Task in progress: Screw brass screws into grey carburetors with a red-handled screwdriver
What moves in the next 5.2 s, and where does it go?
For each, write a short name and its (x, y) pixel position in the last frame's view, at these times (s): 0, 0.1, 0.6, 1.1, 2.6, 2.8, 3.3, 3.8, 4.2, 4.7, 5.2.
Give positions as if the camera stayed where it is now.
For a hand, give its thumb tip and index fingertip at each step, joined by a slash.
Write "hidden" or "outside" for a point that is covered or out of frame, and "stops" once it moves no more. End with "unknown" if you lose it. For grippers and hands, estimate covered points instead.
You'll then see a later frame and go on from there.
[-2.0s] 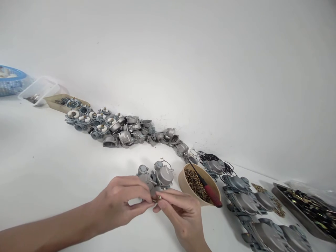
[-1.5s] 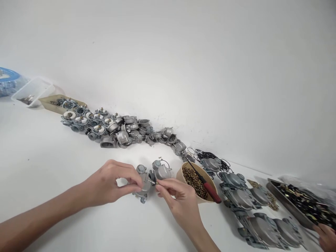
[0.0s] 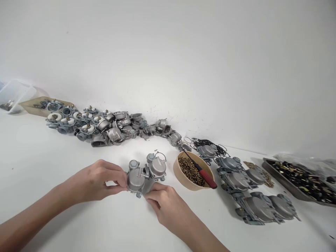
grey carburetor: (136, 178) (136, 178) (135, 180) (134, 184) stops
red-handled screwdriver: (201, 172) (201, 172) (201, 172) (201, 172) (200, 167) (202, 163) (184, 149) (162, 159) (157, 162) (147, 164) (156, 163)
left hand: (125, 184)/(125, 192) (125, 185)/(125, 192) (137, 194)/(139, 165) (129, 192)/(144, 174) (127, 196)/(144, 176) (135, 198)/(145, 175) (134, 194)/(143, 174) (134, 192)/(143, 174) (134, 193)/(143, 174) (135, 193)/(145, 182) (134, 193)/(145, 181)
right hand: (154, 199)/(147, 210) (155, 199)/(150, 210) (157, 191)/(152, 196) (157, 184)/(152, 186) (201, 169)/(203, 162) (204, 167)/(202, 162) (196, 144)/(195, 143) (172, 153)/(169, 161) (164, 156)/(160, 158) (150, 169)/(134, 147) (148, 177)/(143, 155)

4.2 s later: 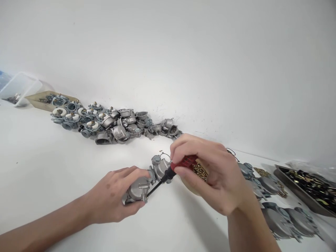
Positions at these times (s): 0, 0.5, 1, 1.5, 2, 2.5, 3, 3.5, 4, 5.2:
red-handled screwdriver: (171, 172) hidden (181, 182) hidden (182, 192) (173, 187) (171, 182) (168, 180) (169, 185) (173, 187)
left hand: (139, 198)/(149, 178) (139, 198)/(150, 187) (139, 198)/(151, 186) (139, 199)/(151, 185) (140, 199)/(153, 184) (140, 199)/(151, 185) (140, 198)/(152, 183) (141, 206)/(151, 178) (136, 214)/(149, 178) (135, 198)/(148, 184)
right hand: (177, 164)/(173, 167) (163, 181)/(146, 156) (161, 191)/(157, 165) (168, 187)/(164, 162) (173, 184)/(157, 162) (166, 192)/(157, 159) (163, 193)/(165, 161) (164, 183)/(162, 158) (166, 182)/(173, 151) (170, 194)/(163, 164)

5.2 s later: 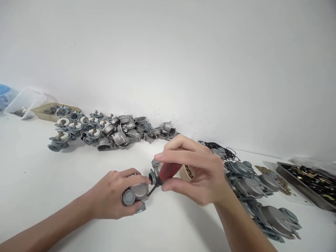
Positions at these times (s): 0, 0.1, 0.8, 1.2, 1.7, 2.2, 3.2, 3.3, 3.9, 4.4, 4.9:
grey carburetor: (136, 193) (137, 193) (136, 193) (137, 193) (137, 193) (136, 193) (130, 176) (130, 169) (133, 169) (131, 166) (131, 166)
red-handled screwdriver: (163, 177) (162, 176) (164, 176) (167, 175) (161, 176) (161, 173) (182, 175) (165, 195) (158, 200) stops
left hand: (136, 200)/(148, 186) (136, 200)/(148, 186) (136, 200)/(148, 186) (136, 199)/(148, 184) (137, 200)/(147, 186) (138, 199)/(148, 185) (130, 180)/(144, 169) (128, 174)/(142, 164) (132, 173)/(139, 154) (132, 171)/(137, 160) (142, 201)/(153, 207)
right hand: (164, 187)/(156, 160) (168, 179)/(152, 157) (162, 183)/(153, 159) (158, 187)/(154, 156) (164, 178)/(151, 156) (158, 190)/(152, 163) (181, 180)/(194, 171) (171, 205)/(181, 202) (173, 193)/(170, 192) (195, 176)/(194, 184) (195, 164)/(190, 164)

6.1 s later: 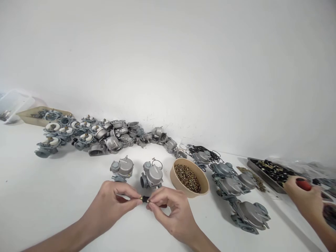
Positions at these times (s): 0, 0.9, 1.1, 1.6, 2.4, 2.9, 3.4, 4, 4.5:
grey carburetor: (152, 175) (152, 175) (152, 175) (152, 175) (152, 175) (152, 175) (154, 180) (152, 182) (147, 206)
red-handled screwdriver: (146, 200) (146, 200) (146, 200) (146, 200) (146, 200) (146, 200) (146, 200) (163, 207) (186, 184)
small brass screw: (148, 202) (163, 163) (155, 163) (158, 170) (165, 173) hidden hidden hidden hidden
left hand: (140, 199)/(143, 203) (139, 199)/(142, 202) (140, 195)/(143, 200) (147, 179)/(151, 184) (145, 178)/(148, 182) (147, 180)/(150, 182) (157, 190)/(163, 173) (152, 191)/(160, 176) (147, 222)/(154, 203)
right hand: (150, 204)/(150, 207) (167, 166)/(162, 165) (159, 167)/(155, 168) (162, 172)/(156, 173) (168, 171)/(168, 171) (166, 177)/(165, 177) (169, 182)/(165, 187) (174, 204)/(172, 204) (196, 170)/(187, 176)

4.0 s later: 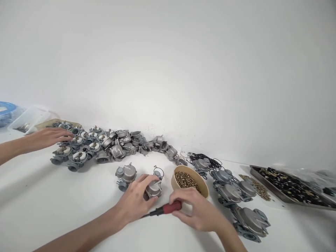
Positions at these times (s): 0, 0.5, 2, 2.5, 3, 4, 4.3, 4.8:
grey carburetor: (153, 188) (148, 213) (145, 215) (146, 215) (146, 214) (144, 214) stops
red-handled screwdriver: (162, 210) (178, 183) (162, 188) (162, 188) (163, 187) (164, 188) (164, 188) (167, 187)
left hand: (153, 196)/(159, 182) (148, 224)/(154, 207) (151, 230)/(152, 204) (148, 223)/(152, 203) (149, 225)/(152, 205) (145, 228)/(149, 205) (142, 236)/(150, 205) (137, 227)/(151, 204)
right hand: (172, 208)/(170, 208) (186, 171)/(179, 176) (168, 183)/(155, 182) (160, 194)/(152, 180) (164, 193)/(156, 176) (166, 190)/(155, 173) (168, 195)/(156, 170) (168, 192)/(158, 173)

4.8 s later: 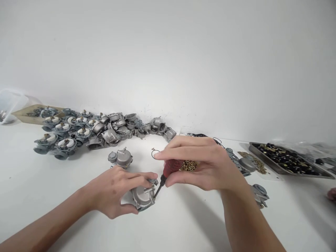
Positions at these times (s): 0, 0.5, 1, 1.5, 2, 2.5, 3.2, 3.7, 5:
grey carburetor: (143, 195) (143, 195) (143, 193) (141, 193) (142, 193) (141, 194) (143, 193) (143, 191) (147, 189)
red-handled screwdriver: (166, 174) (169, 177) (179, 173) (165, 175) (163, 177) (169, 182) (172, 173) (180, 174) (197, 165)
left hand: (136, 210)/(150, 188) (141, 215)/(149, 188) (143, 219)/(150, 184) (146, 210)/(153, 193) (144, 211)/(152, 193) (145, 213)/(154, 190) (149, 206)/(154, 186) (147, 201)/(154, 183) (128, 169)/(131, 153)
right hand: (168, 181)/(154, 159) (167, 181)/(153, 163) (176, 169)/(171, 141) (160, 176)/(150, 159) (159, 177)/(148, 162) (169, 180)/(157, 169) (167, 169)/(155, 159) (170, 170)/(177, 167) (148, 212)/(131, 176)

